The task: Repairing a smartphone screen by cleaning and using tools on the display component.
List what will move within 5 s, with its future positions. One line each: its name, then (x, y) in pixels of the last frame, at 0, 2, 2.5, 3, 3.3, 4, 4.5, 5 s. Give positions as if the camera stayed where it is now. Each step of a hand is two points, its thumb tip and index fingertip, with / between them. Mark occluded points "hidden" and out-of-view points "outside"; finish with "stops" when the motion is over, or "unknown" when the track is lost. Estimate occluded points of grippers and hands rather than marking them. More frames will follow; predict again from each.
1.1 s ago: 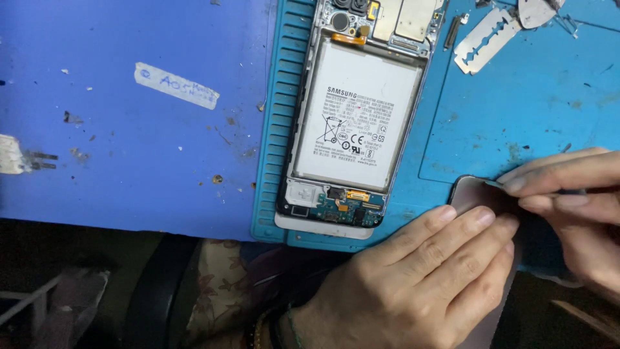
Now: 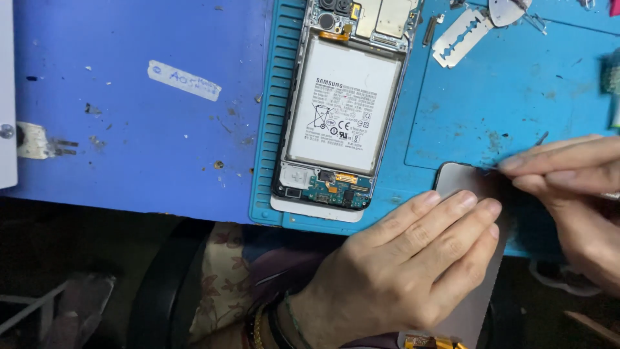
grey phone display panel: (462, 260) hidden (452, 308) (424, 298) (418, 295) (412, 285) stops
metal scalpel tool: (581, 189) outside (616, 236) (564, 220) (563, 221) (552, 231) (534, 250) (543, 235)
right hand: (523, 175)/(542, 169) (502, 233)/(543, 255) (498, 226)/(542, 231) (483, 208)/(517, 201) (481, 208)/(501, 209) (476, 213)/(505, 205) (471, 229)/(474, 219) (474, 210)/(489, 207)

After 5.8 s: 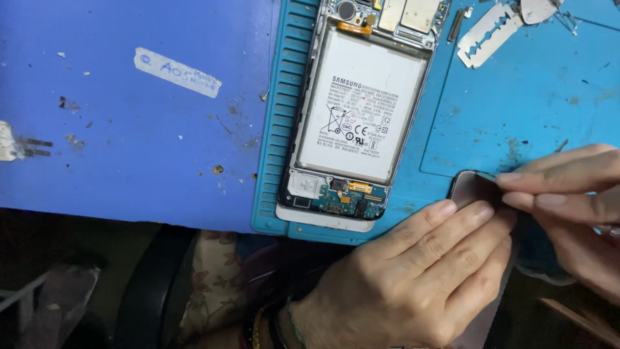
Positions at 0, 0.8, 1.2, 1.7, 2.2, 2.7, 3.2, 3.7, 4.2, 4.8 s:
grey phone display panel: (472, 267) (478, 271) (481, 270) (479, 270) (490, 273) (547, 291) (520, 275) (528, 263) (531, 264) (523, 263)
metal scalpel tool: (595, 226) (601, 226) (599, 222) (596, 217) outside outside (591, 244) outside outside outside
left hand: (491, 258)/(502, 241) (496, 260)/(512, 241) (497, 259)/(512, 243) (498, 260)/(510, 244) (505, 263)/(523, 244) (539, 299)/(583, 268) (482, 292)/(518, 284) (481, 289)/(521, 277) (486, 282)/(519, 270) (483, 279)/(514, 272)
right hand: (519, 202)/(537, 202) (529, 207)/(548, 201) (528, 205)/(545, 207) (526, 204)/(543, 203) (588, 181)/(574, 175) (606, 212)/outside (545, 240)/(526, 228) (557, 219)/(544, 209) (564, 222)/(570, 215) (560, 217)/(570, 216)

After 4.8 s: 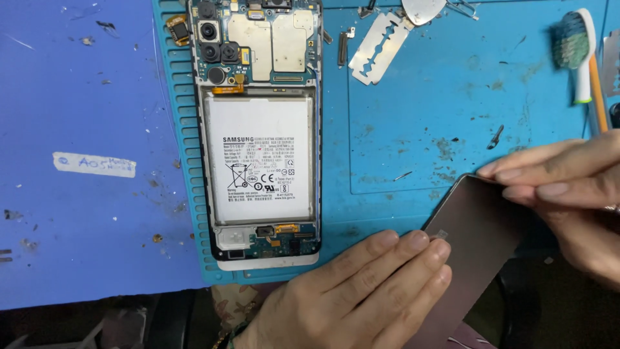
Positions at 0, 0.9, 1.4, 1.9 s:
metal scalpel tool: (593, 204) (592, 193) (591, 183) (605, 184)
right hand: (526, 188)/(530, 189) (518, 185)/(525, 183) (517, 181)/(513, 181) (522, 168)/(533, 184)

